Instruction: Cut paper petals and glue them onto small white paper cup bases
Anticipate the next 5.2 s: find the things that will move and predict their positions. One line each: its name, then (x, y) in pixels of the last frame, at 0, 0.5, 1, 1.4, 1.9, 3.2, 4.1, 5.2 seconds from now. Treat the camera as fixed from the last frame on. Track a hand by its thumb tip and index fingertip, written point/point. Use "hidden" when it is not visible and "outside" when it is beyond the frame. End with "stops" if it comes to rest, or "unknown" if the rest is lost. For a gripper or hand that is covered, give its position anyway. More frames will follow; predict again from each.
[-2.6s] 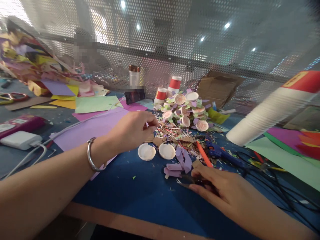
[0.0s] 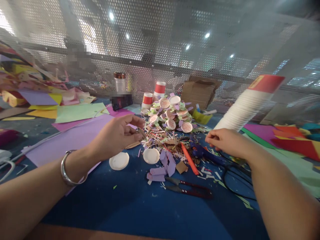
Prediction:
blue hot glue gun: (206, 154) (204, 152) (208, 131) (196, 132) (187, 137) (186, 142) (198, 131) (205, 148)
small brown cardboard piece: (139, 131) (140, 127) (142, 129) (146, 131) (148, 133) (148, 134) (144, 124) (147, 134)
left hand: (145, 137)/(144, 126) (145, 136)/(142, 123) (145, 134)/(145, 127) (146, 134)/(143, 132) (149, 136)/(145, 134) (149, 136)/(144, 132) (142, 126)/(138, 125) (146, 133)/(143, 131)
right hand: (207, 139)/(209, 145) (209, 152)/(202, 149) (204, 137)/(203, 134) (188, 141)/(186, 143) (181, 149)/(173, 143) (178, 153)/(180, 155) (190, 137)/(192, 137) (207, 156)/(202, 146)

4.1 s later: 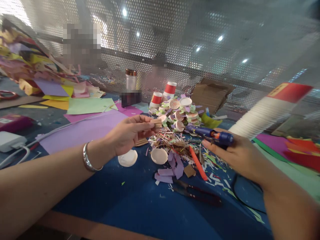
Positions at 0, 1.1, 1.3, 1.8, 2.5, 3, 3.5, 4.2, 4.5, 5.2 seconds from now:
blue hot glue gun: (212, 135) (215, 154) (211, 158) (229, 168) stops
small brown cardboard piece: (157, 123) (158, 134) (158, 134) (160, 137) (162, 141) (165, 150) (166, 155) (165, 155) (166, 155) (161, 149)
purple paper petal: hidden hidden hidden (167, 172) (179, 149) (177, 146) (176, 147) (175, 148) (174, 148) (169, 142)
left hand: (154, 125)/(151, 124) (158, 132)/(155, 130) (157, 133)/(155, 132) (160, 139)/(157, 135) (164, 146)/(160, 142) (171, 157)/(163, 150) (174, 162)/(166, 154) (174, 154)/(167, 155) (175, 155)/(166, 156) (169, 152)/(163, 150)
right hand: (203, 141)/(204, 141) (216, 162)/(211, 151) (215, 159)/(210, 146) (168, 174)/(164, 172) (175, 152)/(178, 152) (173, 146)/(176, 149) (172, 148)/(176, 151) (173, 148)/(175, 151) (174, 149)/(175, 144) (178, 147)/(178, 149)

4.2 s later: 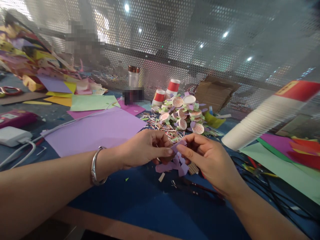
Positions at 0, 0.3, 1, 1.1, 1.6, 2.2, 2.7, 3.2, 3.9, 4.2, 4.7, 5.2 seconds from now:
blue hot glue gun: (234, 166) (234, 166) (234, 166) (234, 166) (234, 166) (234, 166) (234, 166) (234, 166) (215, 155) (220, 159) (226, 149) (223, 157)
small brown cardboard piece: (169, 153) (170, 153) (165, 147) (165, 147) (170, 152) (172, 149) (172, 146) (172, 144) (168, 142) (170, 142) (169, 140) (168, 140)
purple paper petal: (178, 145) (178, 145) (172, 140) (173, 139) (177, 145) (176, 138) (169, 139) (162, 139) hidden hidden hidden hidden
left hand: (178, 151)/(170, 153) (178, 153)/(170, 153) (173, 149)/(166, 147) (172, 149)/(166, 146) (177, 155)/(169, 151) (177, 146)/(169, 147) (181, 151)/(174, 145) (176, 150)/(174, 141) (166, 143)/(165, 133) (168, 145)/(166, 135) (166, 142)/(165, 132) (166, 142)/(164, 131)
right hand: (177, 145)/(179, 149) (177, 146)/(179, 142) (181, 145)/(181, 147) (181, 143)/(181, 143) (173, 151)/(172, 153) (175, 148)/(176, 151) (177, 149)/(176, 153) (173, 152)/(172, 154) (215, 157)/(214, 152) (226, 167)/(219, 156) (223, 153)/(221, 150) (212, 163)/(212, 165)

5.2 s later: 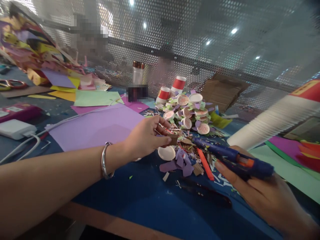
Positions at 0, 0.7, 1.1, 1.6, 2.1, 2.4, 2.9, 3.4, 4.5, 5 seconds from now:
blue hot glue gun: (233, 159) (223, 164) (223, 164) (223, 164) (223, 164) (236, 149) (227, 152) (225, 158) hidden hidden
purple paper petal: hidden hidden hidden hidden hidden hidden hidden hidden (189, 160) (190, 144)
left hand: (171, 141)/(170, 129) (173, 143)/(171, 131) (174, 143)/(172, 132) (174, 144)/(172, 132) (172, 144)/(173, 133) (174, 139)/(172, 131) (171, 134)/(170, 128) (170, 137)/(170, 130) (170, 141)/(171, 132) (177, 147)/(176, 140)
right hand: (220, 165)/(220, 167) (213, 169)/(213, 170) (213, 170)/(218, 175) (215, 171)/(222, 180) (214, 168)/(217, 175) (228, 154)/(232, 156) (220, 155)/(223, 151) (222, 161)/(214, 150) (195, 160)/(192, 164) (190, 144)/(191, 145)

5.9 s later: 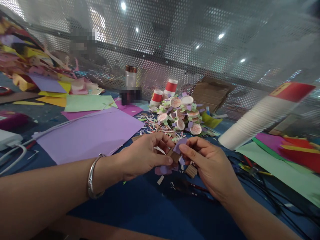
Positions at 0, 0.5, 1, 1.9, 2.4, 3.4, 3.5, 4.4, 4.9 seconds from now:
small brown cardboard piece: (174, 156) (175, 156) (175, 158) (174, 151) (175, 154) (172, 156) (171, 153) (174, 143) (170, 137)
purple paper petal: hidden hidden hidden hidden hidden hidden hidden (161, 138) (156, 133)
purple paper petal: (180, 145) (181, 146) (181, 147) (184, 147) (184, 149) (185, 156) (183, 154) (182, 149) (180, 144)
left hand: (179, 164)/(173, 149) (181, 164)/(171, 149) (182, 168)/(171, 151) (176, 153)/(172, 153) (179, 158)/(174, 152) (175, 159)/(168, 144) (172, 154)/(168, 140) (177, 151)/(170, 137) (174, 145)/(168, 134)
right hand: (179, 144)/(181, 149) (179, 144)/(181, 150) (180, 144)/(180, 150) (177, 152)/(178, 154) (179, 153)/(178, 157) (181, 160)/(176, 154) (179, 158)/(176, 154) (181, 149)/(179, 156) (204, 142)/(199, 144)

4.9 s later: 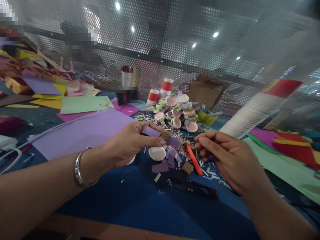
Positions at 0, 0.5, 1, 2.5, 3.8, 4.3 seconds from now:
black thread snips: (193, 187) (193, 187) (193, 187) (188, 144) (188, 148) (188, 149)
small brown cardboard piece: (165, 135) (165, 138) (161, 128) (163, 132) (167, 138) (167, 138)
purple paper petal: (151, 131) (152, 132) (149, 122) (152, 129) (156, 133) (157, 131)
purple paper petal: (174, 141) (172, 143) (168, 136) (172, 139) (176, 147) (175, 149)
left hand: (169, 143)/(162, 132) (168, 144)/(164, 138) (163, 131)/(161, 133) (168, 137)/(164, 138) (172, 142)/(166, 145) (171, 142)/(168, 146)
right hand: (197, 138)/(194, 140) (209, 160)/(210, 167) (208, 174)/(205, 172) (185, 151)/(182, 152) (184, 154)/(182, 159) (184, 154)/(182, 160)

